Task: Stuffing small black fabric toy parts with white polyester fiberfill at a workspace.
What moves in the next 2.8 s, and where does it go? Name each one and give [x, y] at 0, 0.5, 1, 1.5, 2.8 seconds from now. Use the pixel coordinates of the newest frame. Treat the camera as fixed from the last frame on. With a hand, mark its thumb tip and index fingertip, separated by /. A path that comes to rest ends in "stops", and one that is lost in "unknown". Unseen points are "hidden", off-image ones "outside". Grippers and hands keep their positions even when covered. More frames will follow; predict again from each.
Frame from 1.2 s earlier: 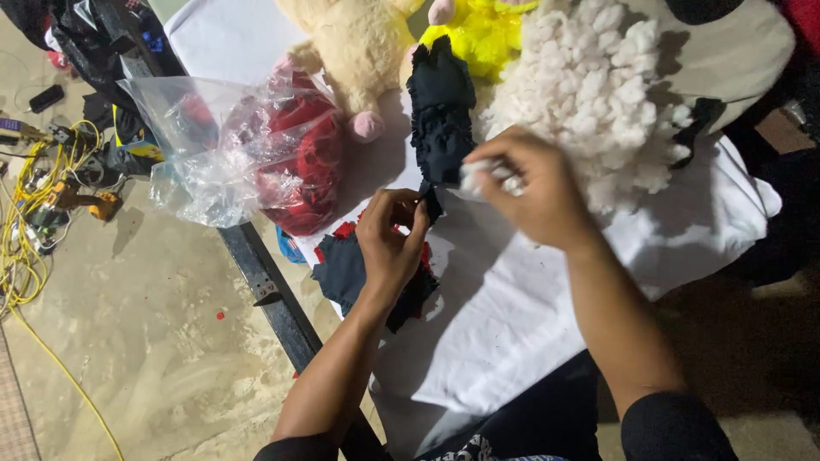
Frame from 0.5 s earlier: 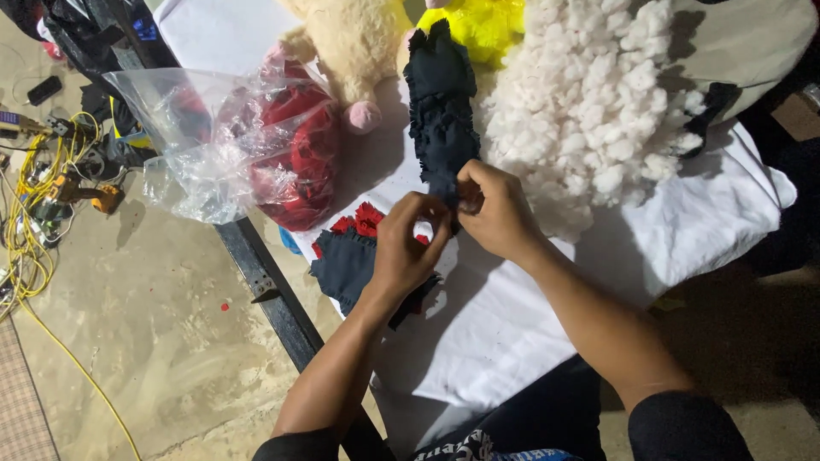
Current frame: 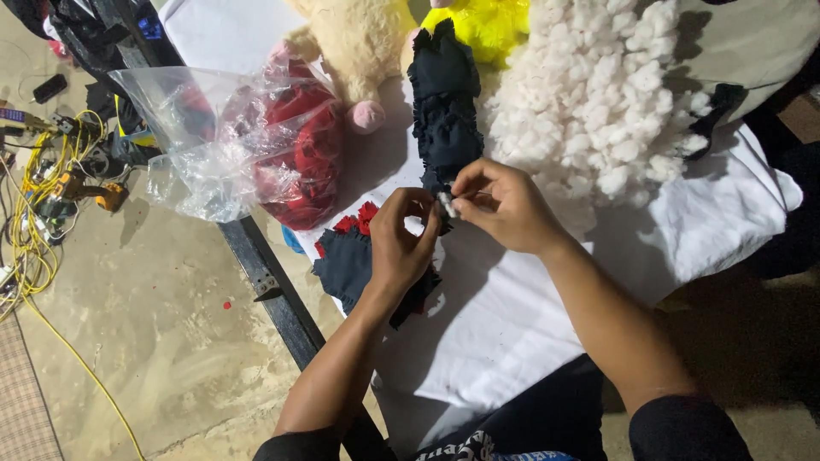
left hand: [436, 203]/[432, 201] [431, 200]/[429, 201] [414, 194]/[420, 176] [426, 198]/[435, 199] [409, 196]/[414, 204]
right hand: [457, 202]/[453, 190] [448, 201]/[451, 197] [441, 225]/[457, 230] [455, 237]/[467, 250] [491, 144]/[510, 125]

